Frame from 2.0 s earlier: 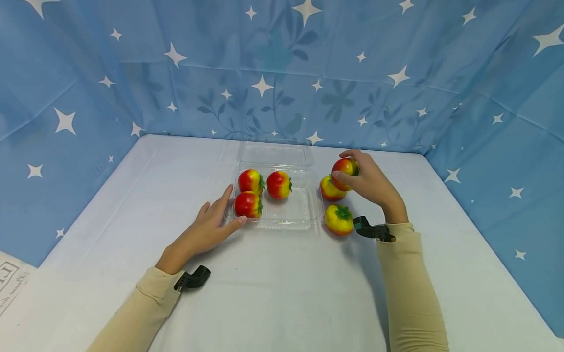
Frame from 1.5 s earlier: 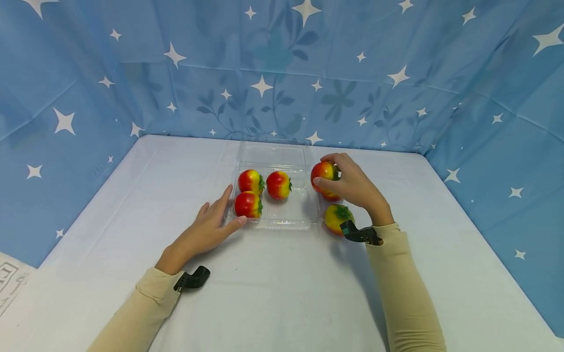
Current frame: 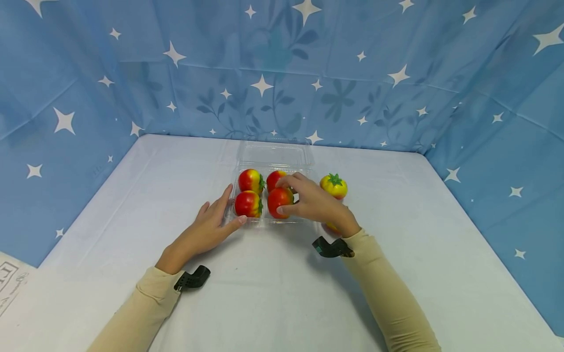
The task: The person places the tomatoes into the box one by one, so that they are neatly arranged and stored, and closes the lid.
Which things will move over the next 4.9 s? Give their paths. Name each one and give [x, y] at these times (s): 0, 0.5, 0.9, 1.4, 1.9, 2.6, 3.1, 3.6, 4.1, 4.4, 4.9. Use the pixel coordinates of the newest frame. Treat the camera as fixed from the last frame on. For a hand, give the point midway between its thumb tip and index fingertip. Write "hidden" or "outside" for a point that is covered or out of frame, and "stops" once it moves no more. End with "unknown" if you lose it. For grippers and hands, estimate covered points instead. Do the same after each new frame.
right hand: [281, 201] [277, 204] [276, 205] [276, 206] [275, 204] [277, 203] [281, 195] [293, 183] [311, 174] [320, 169] [333, 169]

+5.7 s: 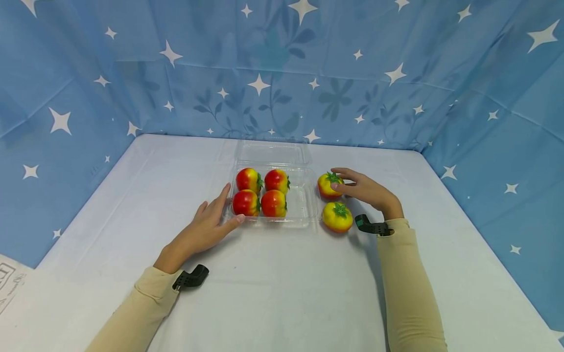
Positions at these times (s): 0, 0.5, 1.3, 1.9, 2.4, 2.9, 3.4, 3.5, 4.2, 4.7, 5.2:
red and yellow tomato: [330, 186] [332, 186] [333, 184] [336, 184] [343, 177] [338, 171] [328, 171] [326, 171] [313, 170] [306, 172] [303, 175]
right hand: [336, 179] [337, 181] [337, 180] [342, 182] [349, 174] [341, 168] [332, 167] [330, 168] [315, 170] [309, 165] [306, 170]

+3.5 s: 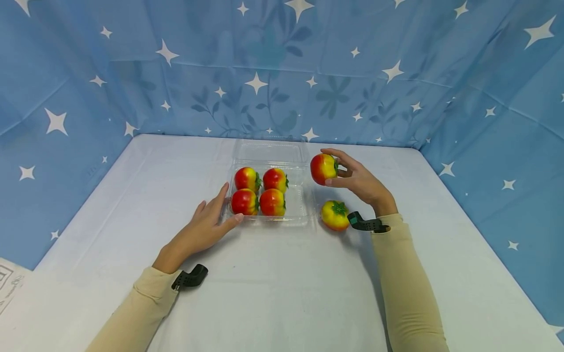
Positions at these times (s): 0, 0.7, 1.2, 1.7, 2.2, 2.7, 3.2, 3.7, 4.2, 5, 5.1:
red and yellow tomato: [323, 169] [311, 169] [304, 171] [300, 174] [301, 177] [299, 179] stops
right hand: [328, 166] [313, 169] [307, 163] [304, 169] [304, 174] [300, 177] stops

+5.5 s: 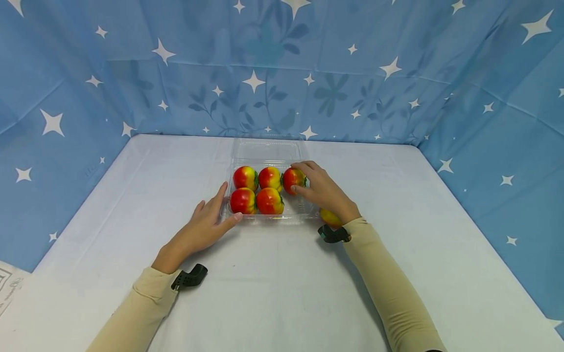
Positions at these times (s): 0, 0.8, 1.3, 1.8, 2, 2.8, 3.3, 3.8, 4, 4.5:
red and yellow tomato: [330, 218] [330, 218] [330, 218] [330, 218] [330, 218] [330, 218] [330, 218] [335, 213] [337, 210] [340, 196]
right hand: [296, 178] [298, 174] [300, 175] [304, 177] [307, 178] [323, 181] [324, 199] [324, 207] [327, 207] [334, 188]

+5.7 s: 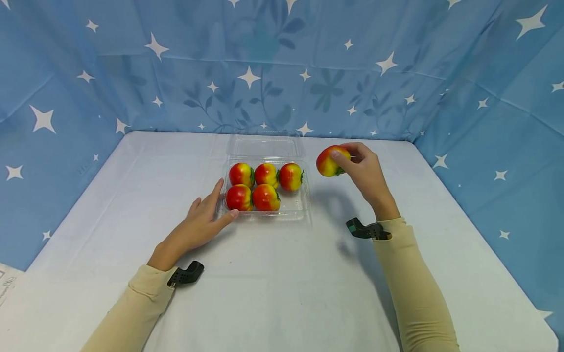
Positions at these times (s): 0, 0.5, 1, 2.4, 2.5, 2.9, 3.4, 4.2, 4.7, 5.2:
red and yellow tomato: [332, 161] [316, 164] [304, 175] [296, 192] [296, 193] [296, 196] stops
right hand: [340, 150] [327, 155] [312, 168] [299, 189] [299, 190] [300, 192] [300, 195] [298, 198] [297, 199] [298, 187]

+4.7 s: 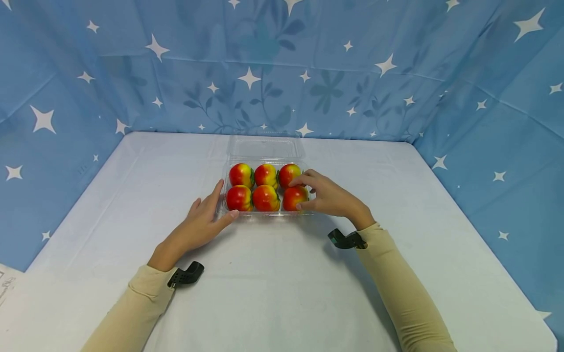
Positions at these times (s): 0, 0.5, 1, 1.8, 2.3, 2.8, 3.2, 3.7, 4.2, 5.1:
clear plastic hinged box lid: [265, 148] [265, 148] [265, 148] [265, 148] [266, 147] [266, 141] [269, 124] [270, 121] [270, 128] [270, 144]
right hand: [297, 199] [298, 187] [309, 170] [307, 163] [306, 163] [306, 163] [311, 160] [312, 160] [310, 163] [309, 167]

